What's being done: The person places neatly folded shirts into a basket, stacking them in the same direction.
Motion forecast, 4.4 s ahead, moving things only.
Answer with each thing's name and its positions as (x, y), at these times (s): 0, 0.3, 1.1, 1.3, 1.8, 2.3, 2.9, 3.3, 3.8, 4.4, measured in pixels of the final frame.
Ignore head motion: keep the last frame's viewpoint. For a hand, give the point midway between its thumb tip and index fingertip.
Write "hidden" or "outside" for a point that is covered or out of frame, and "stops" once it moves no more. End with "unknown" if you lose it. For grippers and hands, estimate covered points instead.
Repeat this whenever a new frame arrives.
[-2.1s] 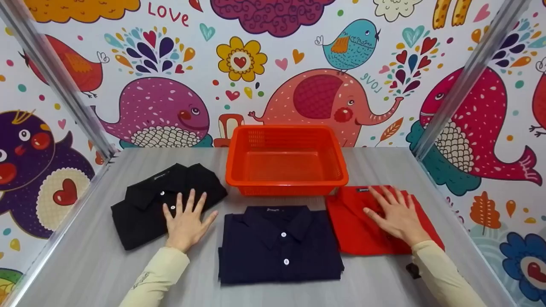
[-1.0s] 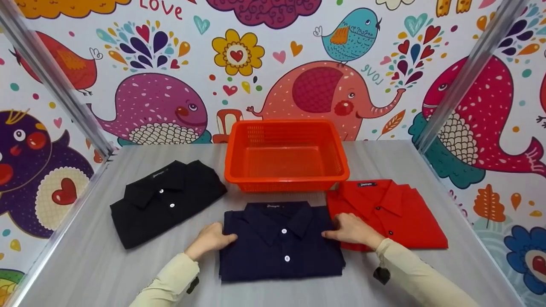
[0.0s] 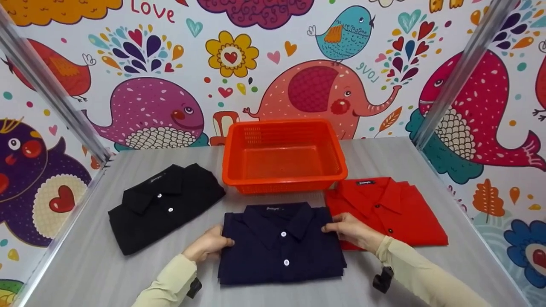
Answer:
folded navy blue shirt: (282, 244) (282, 244) (290, 231) (292, 224) (295, 194) (293, 158) (286, 140) (286, 150) (282, 162) (282, 162)
left hand: (230, 242) (227, 237) (237, 227) (241, 218) (245, 190) (241, 152) (239, 131) (244, 143) (244, 145) (256, 164)
right hand: (322, 231) (321, 230) (332, 219) (336, 211) (341, 182) (338, 149) (327, 132) (323, 134) (321, 140) (310, 164)

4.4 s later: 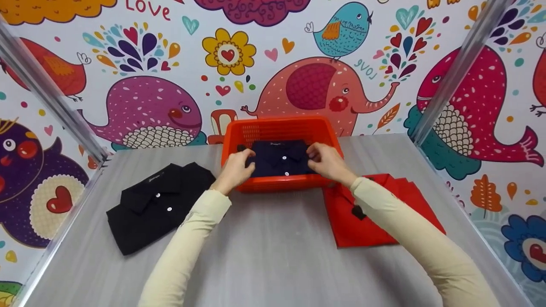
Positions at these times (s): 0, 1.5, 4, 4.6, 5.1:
folded red shirt: (375, 218) (375, 218) (378, 213) (368, 223) (359, 233)
left hand: (255, 163) (280, 218) (327, 215) (318, 217) (311, 227)
right hand: (309, 162) (372, 193) (416, 210) (406, 215) (395, 221)

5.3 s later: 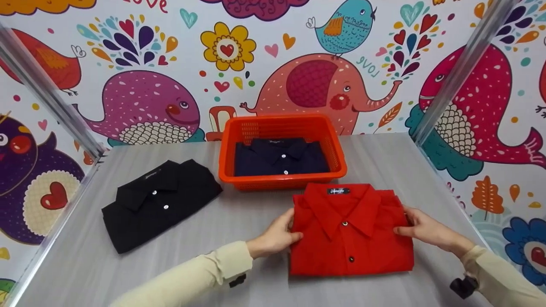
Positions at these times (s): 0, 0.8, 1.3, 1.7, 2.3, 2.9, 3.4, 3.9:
folded red shirt: (351, 231) (323, 208) (298, 188) (288, 174) (285, 145) (282, 140) (282, 156) (282, 156)
left hand: (304, 226) (274, 207) (248, 187) (239, 175) (237, 148) (238, 133) (234, 145) (222, 156)
right hand: (391, 222) (368, 205) (342, 186) (331, 169) (328, 136) (323, 127) (331, 139) (326, 150)

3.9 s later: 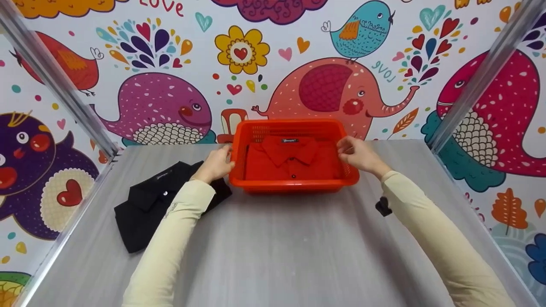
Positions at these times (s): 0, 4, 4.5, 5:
folded black shirt: (163, 203) (166, 228) (165, 233) (164, 233)
right hand: (338, 156) (219, 201) (213, 213) (211, 211)

